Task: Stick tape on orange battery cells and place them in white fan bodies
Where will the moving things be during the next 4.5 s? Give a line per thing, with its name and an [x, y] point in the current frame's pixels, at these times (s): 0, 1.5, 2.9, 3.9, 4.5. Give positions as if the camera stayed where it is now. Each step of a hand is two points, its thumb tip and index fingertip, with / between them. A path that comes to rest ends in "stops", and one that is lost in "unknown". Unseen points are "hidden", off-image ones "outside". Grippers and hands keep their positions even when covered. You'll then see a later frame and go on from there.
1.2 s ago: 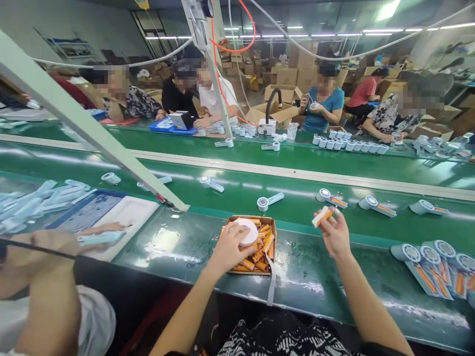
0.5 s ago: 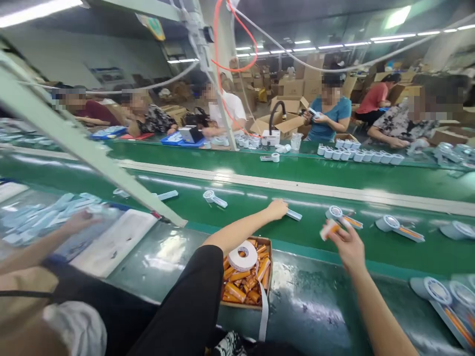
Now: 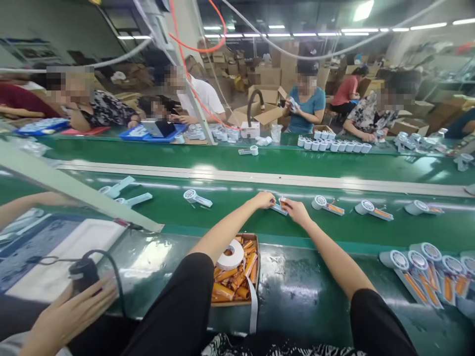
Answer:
white tape roll: [230, 254] [203, 255] [219, 270] [227, 259] [226, 264]
orange battery cell: [283, 202] [325, 222] stops
orange battery cell: hidden hidden [227, 262] [319, 207] [334, 243]
white fan body: [276, 206] [316, 218] stops
white fan body: [197, 199] [197, 199] [197, 199] [197, 199] [231, 204]
right hand: [284, 207]/[279, 202] outside [231, 265]/[235, 259] [307, 214]/[320, 202] [333, 242]/[336, 233]

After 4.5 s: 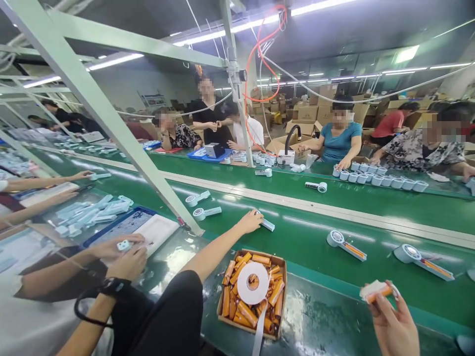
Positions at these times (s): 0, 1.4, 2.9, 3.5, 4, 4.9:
white tape roll: [253, 282] [253, 282] [234, 271] [226, 286] [231, 288] [255, 294]
orange battery cell: [379, 293] [304, 226] [287, 263] stops
orange battery cell: hidden hidden hidden [259, 255] [275, 261] [278, 283]
white fan body: [263, 222] [299, 226] [281, 256] stops
left hand: [260, 225]/[263, 224] [295, 226]/[296, 226] [226, 292]/[236, 278] [224, 303]/[227, 291] [221, 308]/[235, 296] [249, 306]/[261, 298]
right hand: [377, 290]/[380, 281] [304, 234]/[302, 231] outside [267, 259]/[264, 256] [279, 266]/[274, 259] [276, 279]/[279, 262]

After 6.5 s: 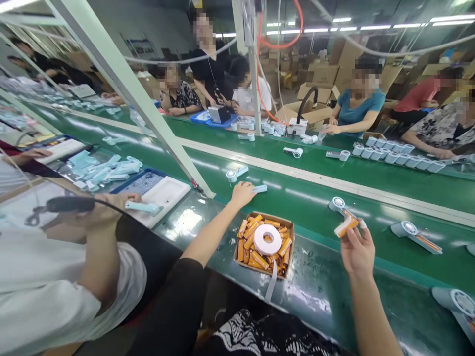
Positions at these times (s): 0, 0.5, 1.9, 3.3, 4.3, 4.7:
white tape roll: [268, 238] [268, 238] [270, 241] [244, 239] [253, 237] [266, 245]
orange battery cell: [347, 227] [348, 211] hidden [314, 208] stops
orange battery cell: hidden hidden hidden hidden [272, 231] [288, 225]
white fan body: [256, 189] [284, 197] [287, 197] [325, 209] stops
left hand: [255, 195]/[255, 193] [273, 198]/[276, 197] [275, 247]/[280, 233] [239, 249]/[246, 239] [244, 249]/[259, 238] [282, 255]/[277, 243]
right hand: [347, 231]/[355, 222] [350, 209]/[351, 204] [289, 201]/[287, 202] [260, 222]/[251, 221] [274, 239]/[269, 233] [288, 222]/[293, 215]

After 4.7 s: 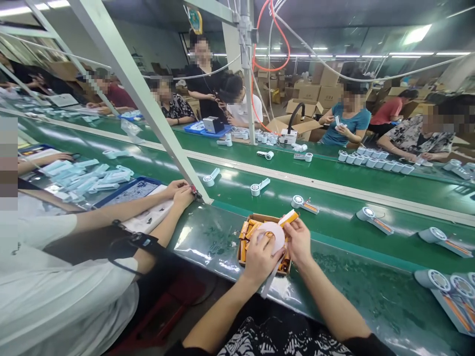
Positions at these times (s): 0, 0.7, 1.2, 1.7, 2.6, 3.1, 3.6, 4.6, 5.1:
white tape roll: [270, 238] [259, 231] [259, 231] [259, 231] [259, 231] [259, 231] [259, 231] [248, 237] [246, 244]
orange battery cell: [289, 220] [329, 208] [288, 186] [277, 191] [283, 196] [305, 200] stops
orange battery cell: hidden hidden hidden hidden hidden hidden hidden [271, 242] [279, 231]
white fan body: [260, 187] [267, 181] [271, 190] [275, 189] [270, 190] [275, 197] stops
left hand: [284, 249]/[278, 238] [272, 190]/[267, 187] [268, 195]/[268, 197] [272, 192]/[272, 193] unknown
right hand: [288, 216]/[292, 211] [328, 218]/[337, 211] [289, 193]/[289, 189] [280, 199]/[275, 195] [283, 198]/[281, 197] [297, 207]/[296, 204] [310, 228]/[307, 223] [271, 242]/[279, 243] [283, 231]/[282, 227]

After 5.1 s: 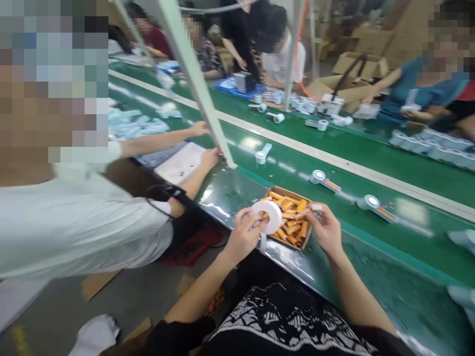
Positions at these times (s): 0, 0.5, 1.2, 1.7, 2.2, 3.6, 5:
white tape roll: [266, 217] [276, 222] [289, 220] [284, 214] [284, 214] [282, 212] [261, 212]
orange battery cell: [303, 214] [310, 218] [386, 192] [382, 220] [320, 165] hidden [332, 183]
white fan body: [263, 153] [263, 153] [263, 153] [277, 152] [298, 172] hidden [325, 179]
left hand: [257, 227]/[270, 221] [266, 230]/[281, 226] [292, 235]/[293, 222] [283, 164]/[277, 160] [291, 172]/[289, 173] [277, 222]/[285, 214] [264, 223]/[267, 213]
right hand: [309, 215]/[307, 210] [295, 221]/[293, 222] [365, 196]/[380, 197] [377, 227]/[389, 226] [309, 174]/[309, 169] unknown

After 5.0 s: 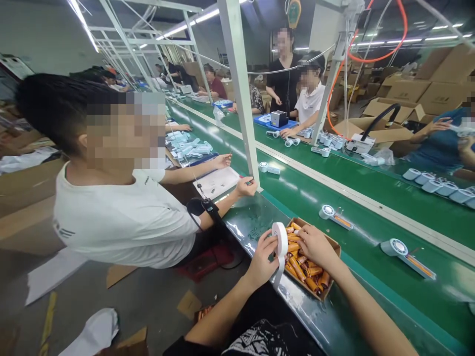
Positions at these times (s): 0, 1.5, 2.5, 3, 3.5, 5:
white tape roll: [280, 241] [303, 238] [307, 251] stops
orange battery cell: [296, 229] [326, 235] [385, 275] [393, 273] [354, 215] [341, 215]
white fan body: [269, 169] [269, 169] [269, 169] [299, 184] [332, 201] [350, 211]
left hand: [281, 254]/[286, 243] [304, 250]/[307, 242] [287, 186]/[287, 183] unknown
right hand: [298, 239]/[296, 239] [320, 243]/[325, 229] [387, 270]/[392, 266] [397, 269]/[397, 268] [350, 212]/[354, 208] [374, 274]/[370, 272]

